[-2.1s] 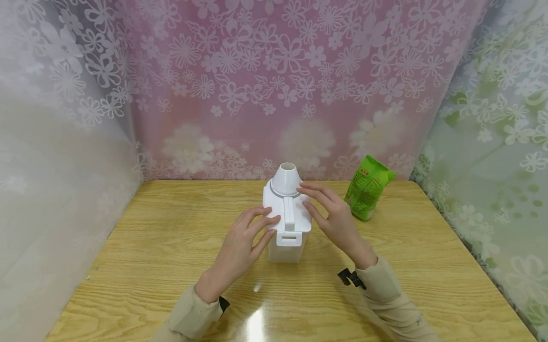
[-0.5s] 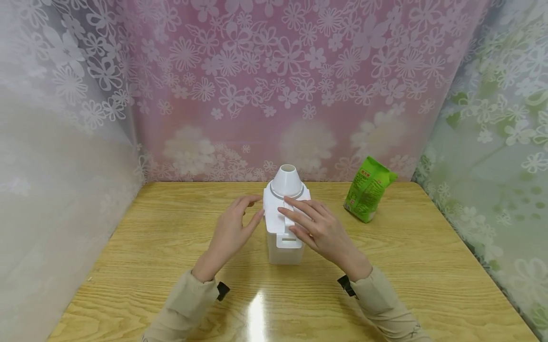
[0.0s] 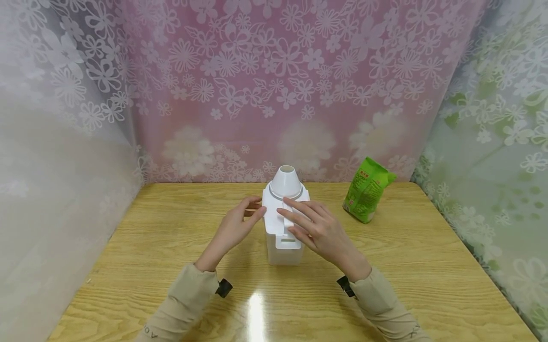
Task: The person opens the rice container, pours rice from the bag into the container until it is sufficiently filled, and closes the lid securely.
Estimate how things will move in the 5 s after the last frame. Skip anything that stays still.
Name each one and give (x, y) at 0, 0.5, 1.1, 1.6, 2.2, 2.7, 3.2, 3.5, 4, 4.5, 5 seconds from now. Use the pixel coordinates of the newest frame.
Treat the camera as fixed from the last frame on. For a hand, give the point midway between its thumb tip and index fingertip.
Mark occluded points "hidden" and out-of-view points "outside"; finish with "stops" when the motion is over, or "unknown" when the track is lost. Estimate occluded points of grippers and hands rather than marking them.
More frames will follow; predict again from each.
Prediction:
left hand: (270, 203) (269, 200) (270, 200) (273, 202) (273, 203) (274, 203) (273, 201) (270, 200) (267, 191) (275, 199) (283, 209)

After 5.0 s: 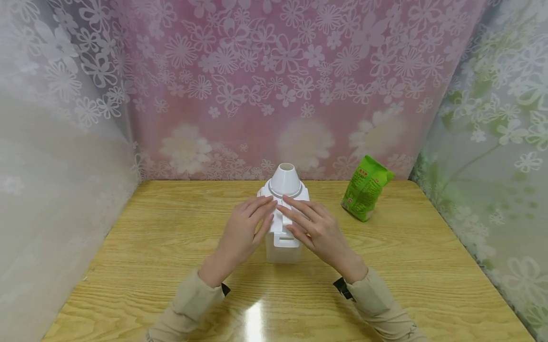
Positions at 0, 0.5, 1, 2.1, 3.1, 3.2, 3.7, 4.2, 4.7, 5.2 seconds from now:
right hand: (288, 217) (288, 217) (288, 217) (318, 194) (311, 203) (311, 203) (310, 203) (309, 203) (310, 203) (314, 194)

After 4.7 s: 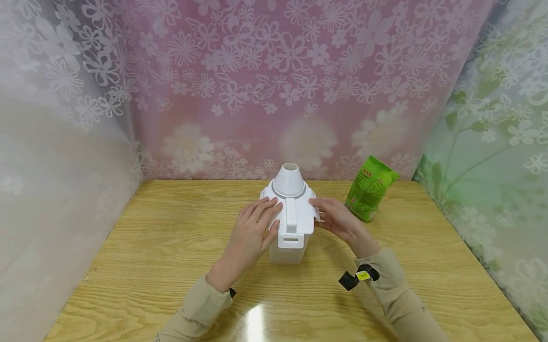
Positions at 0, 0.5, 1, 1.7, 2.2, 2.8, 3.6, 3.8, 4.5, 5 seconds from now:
white plastic lid with cone-shaped cup: (289, 204) (289, 204) (289, 204) (289, 204) (289, 204) (289, 204) (281, 196) (268, 190) (231, 195) (220, 209)

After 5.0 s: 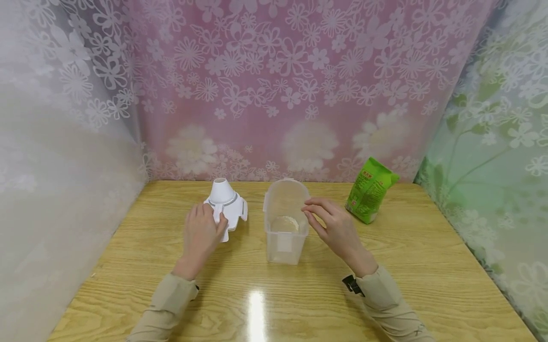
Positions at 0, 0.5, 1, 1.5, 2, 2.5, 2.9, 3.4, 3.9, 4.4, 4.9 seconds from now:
white plastic lid with cone-shaped cup: (223, 209) (216, 215) stops
left hand: (222, 216) (216, 220) (217, 228) (219, 226) (228, 211) (250, 203) (273, 201) (278, 205) stops

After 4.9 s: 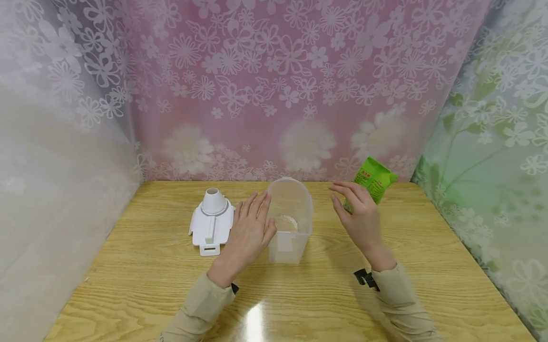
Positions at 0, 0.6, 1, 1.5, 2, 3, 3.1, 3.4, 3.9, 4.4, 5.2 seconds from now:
green rice bag: (370, 186) (370, 186) (370, 186) (368, 190) (367, 190) (367, 192) (366, 194) (363, 198) (363, 198) (362, 199) (360, 202)
right hand: (336, 193) (384, 174) (392, 179) (381, 185) (379, 186) (369, 194) (368, 196) (363, 201) stops

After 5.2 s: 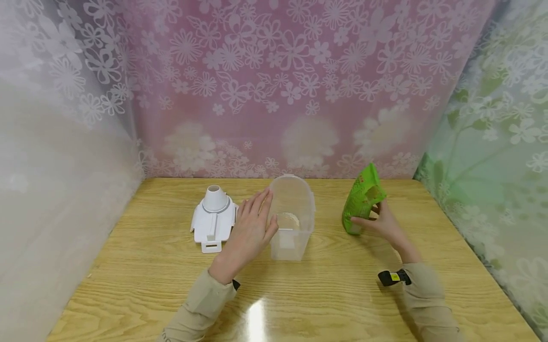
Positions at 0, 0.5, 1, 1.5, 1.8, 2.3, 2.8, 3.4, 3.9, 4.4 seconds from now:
green rice bag: (362, 200) (360, 201) (358, 204) (358, 205) (358, 205) (360, 204) (362, 198) (353, 194) (340, 192) (327, 193)
right hand: (367, 202) (365, 203) (364, 205) (360, 211) (359, 211) (361, 207) (362, 201) (356, 197) (350, 195) (343, 193)

